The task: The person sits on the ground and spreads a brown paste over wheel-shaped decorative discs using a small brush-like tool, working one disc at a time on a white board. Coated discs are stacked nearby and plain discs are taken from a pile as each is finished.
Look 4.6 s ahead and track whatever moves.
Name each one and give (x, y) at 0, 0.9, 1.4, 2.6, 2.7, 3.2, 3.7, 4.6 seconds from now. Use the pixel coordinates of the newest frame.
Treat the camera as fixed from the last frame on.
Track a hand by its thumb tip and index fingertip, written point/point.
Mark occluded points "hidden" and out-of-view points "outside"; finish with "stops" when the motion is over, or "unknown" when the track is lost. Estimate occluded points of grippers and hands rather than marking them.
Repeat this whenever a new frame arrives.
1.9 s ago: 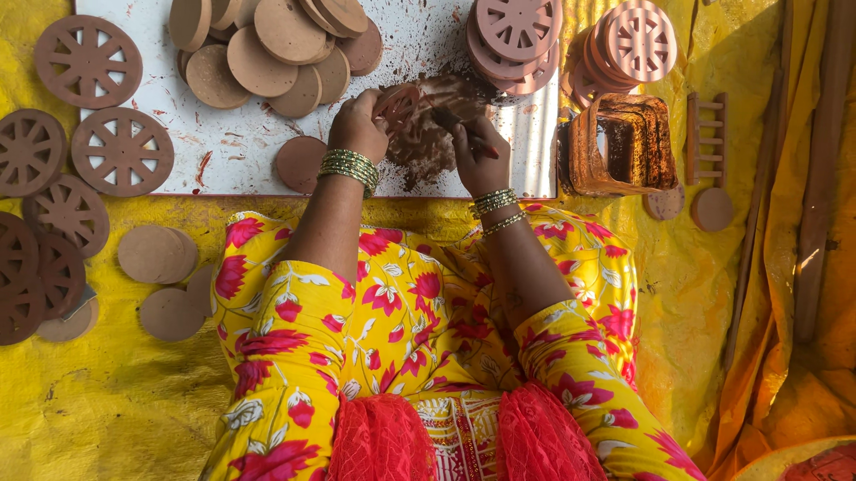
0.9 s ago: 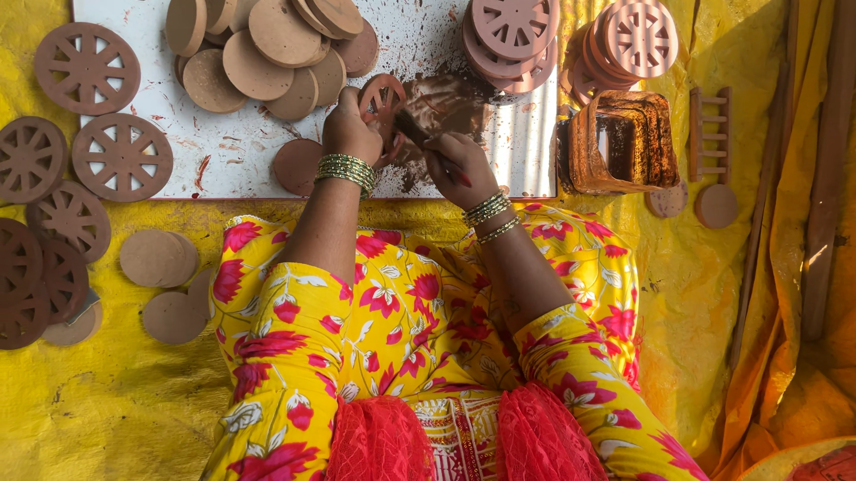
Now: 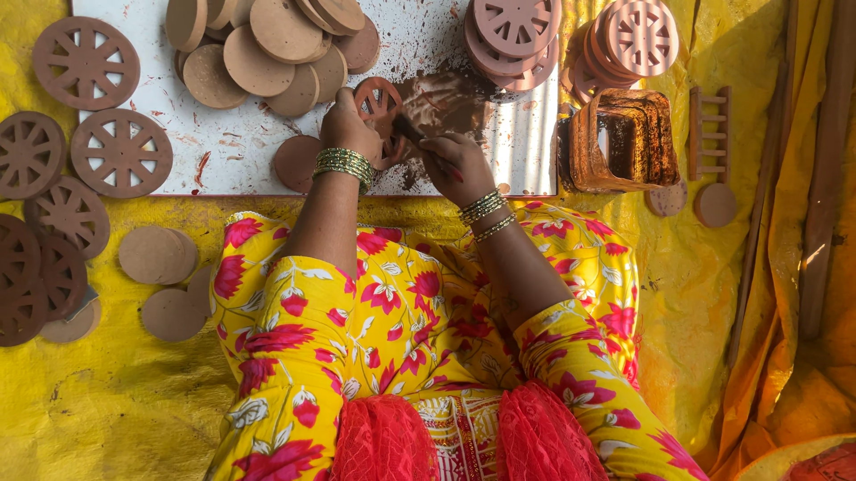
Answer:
small brown spoked wheel disc: (377, 119) (378, 128) (376, 127) (380, 104) (384, 105) (402, 106) (410, 103) (412, 106)
left hand: (370, 128)/(356, 106) (368, 128)/(349, 108) (369, 125)/(352, 105) (376, 107)/(363, 93) (377, 108)/(368, 94) (390, 113)/(386, 91) (400, 114)/(396, 91) (400, 115)/(396, 97)

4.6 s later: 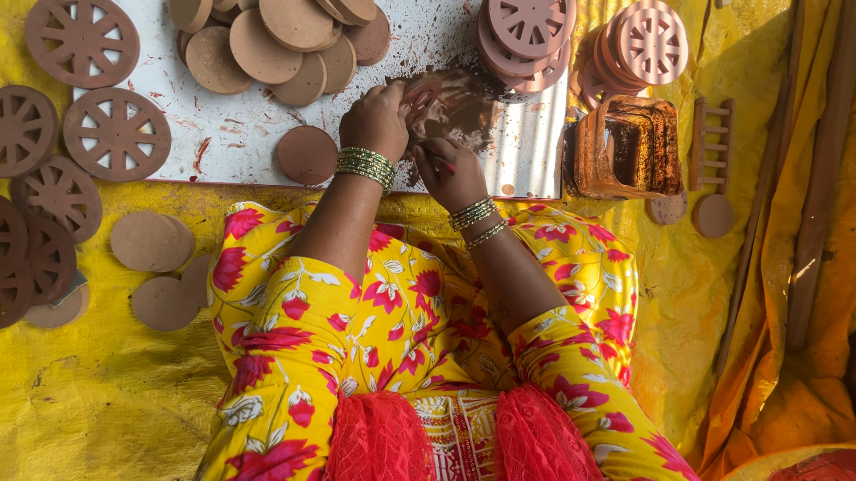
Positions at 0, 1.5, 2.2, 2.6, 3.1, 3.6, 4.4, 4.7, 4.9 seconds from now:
left hand: (404, 110)/(400, 91) (381, 118)/(391, 76) (399, 106)/(385, 64) (384, 108)/(377, 84) (396, 107)/(388, 74) (394, 107)/(397, 77) (414, 131)/(406, 86) (398, 119)/(391, 105) (391, 114)/(392, 89)
right hand: (415, 152)/(420, 148) (440, 157)/(438, 148) (431, 157)/(430, 148) (436, 161)/(436, 155) (437, 154)/(434, 145) (437, 156)/(436, 147) (433, 151)/(432, 140) (428, 151)/(427, 142) (439, 149)/(439, 141)

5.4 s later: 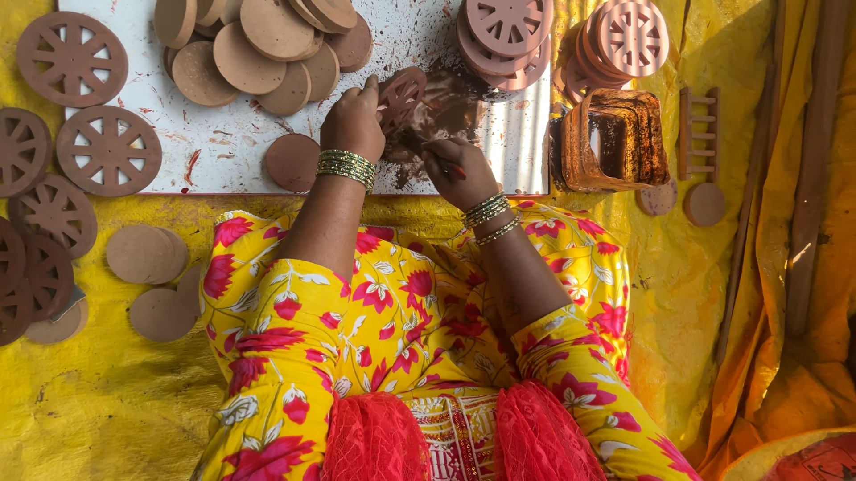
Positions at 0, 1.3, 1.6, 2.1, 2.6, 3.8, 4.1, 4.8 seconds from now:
left hand: (374, 115)/(372, 77) (372, 104)/(381, 79) (377, 104)/(385, 79) (377, 118)/(370, 88) (364, 111)/(366, 73) (375, 113)/(383, 74) (379, 113)/(390, 75) (376, 113)/(382, 70)

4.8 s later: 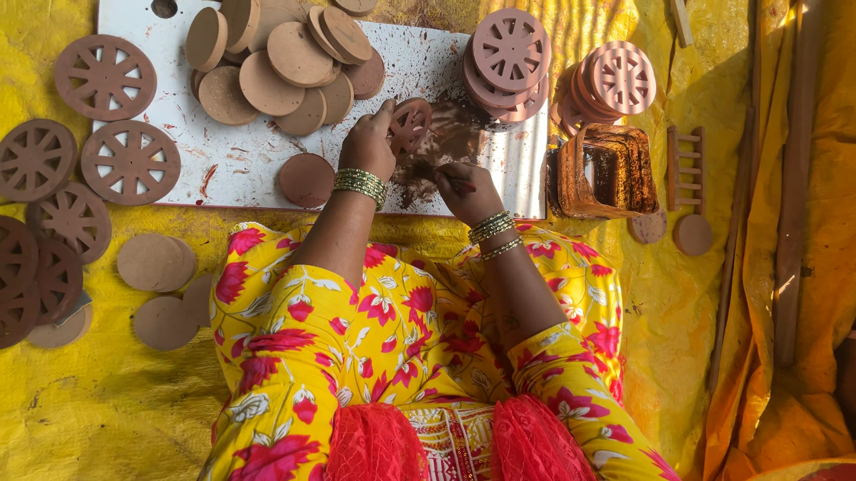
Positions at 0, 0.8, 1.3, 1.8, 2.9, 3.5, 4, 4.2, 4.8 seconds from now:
small paintbrush with red-tipped handle: (443, 176) (436, 171) (435, 171) (439, 172) (422, 173) (426, 178) (425, 184) (438, 181) (431, 177)
right hand: (438, 175)/(438, 170) (436, 179)/(432, 170) (430, 176)/(427, 168) (434, 177)/(432, 170) (416, 178)/(413, 170) (420, 180)/(417, 172) (416, 186)/(414, 178) (430, 184)/(427, 176) (435, 183)/(441, 177)

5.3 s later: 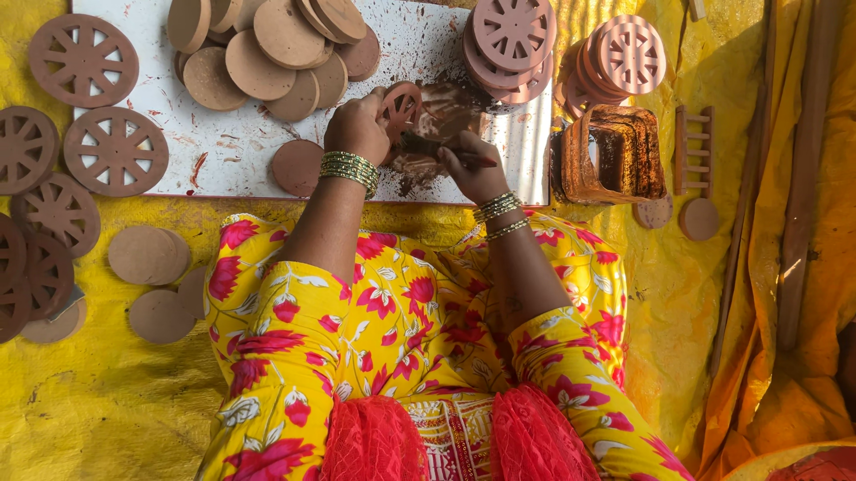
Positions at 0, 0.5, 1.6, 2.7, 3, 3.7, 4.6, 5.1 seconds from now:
small brown spoked wheel disc: (399, 112) (400, 109) (411, 115) (395, 110) (387, 114) (377, 119) (376, 125) (372, 129)
small paintbrush with red-tipped handle: (447, 151) (434, 151) (439, 159) (423, 159) (425, 158) (417, 162) (432, 152) (434, 154)
left hand: (381, 119)/(381, 90) (380, 117)/(381, 90) (388, 122)/(396, 93) (375, 141)/(376, 78) (366, 140)/(358, 74) (368, 140)/(340, 80) (367, 142)/(335, 85) (365, 146)/(326, 96)
right hand: (439, 153)/(447, 152) (426, 154)/(434, 149) (429, 160)/(439, 159) (413, 160)/(422, 157) (421, 166)/(428, 161) (416, 176)/(416, 168) (426, 162)/(425, 151) (426, 163)/(427, 152)

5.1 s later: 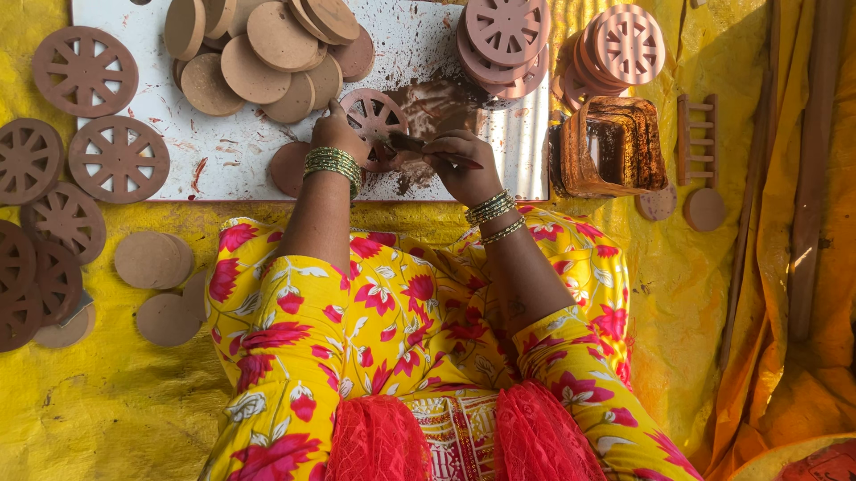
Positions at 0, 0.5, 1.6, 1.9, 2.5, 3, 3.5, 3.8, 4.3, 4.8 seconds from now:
small brown spoked wheel disc: (372, 130) (376, 136) (388, 118) (398, 109) (387, 113) (386, 117) (382, 116) (382, 124) stops
small paintbrush with red-tipped handle: (433, 152) (427, 160) (444, 145) (435, 150) (428, 157) (428, 151) (457, 142) (461, 153) (434, 156) (437, 154)
left hand: (366, 146)/(326, 98) (357, 146)/(327, 99) (375, 117)/(363, 89) (377, 128)/(368, 79) (377, 129)/(355, 78) (367, 130)/(349, 81) (368, 132)/(348, 83) (363, 135)/(347, 90) stops
right hand: (426, 161)/(426, 150) (422, 167)/(423, 158) (441, 147)/(444, 139) (435, 156)/(436, 147) (425, 164)/(425, 159) (428, 159)/(428, 153) (448, 144)/(450, 138) (454, 155)/(455, 151) (431, 165)/(430, 160) (432, 160)/(432, 155)

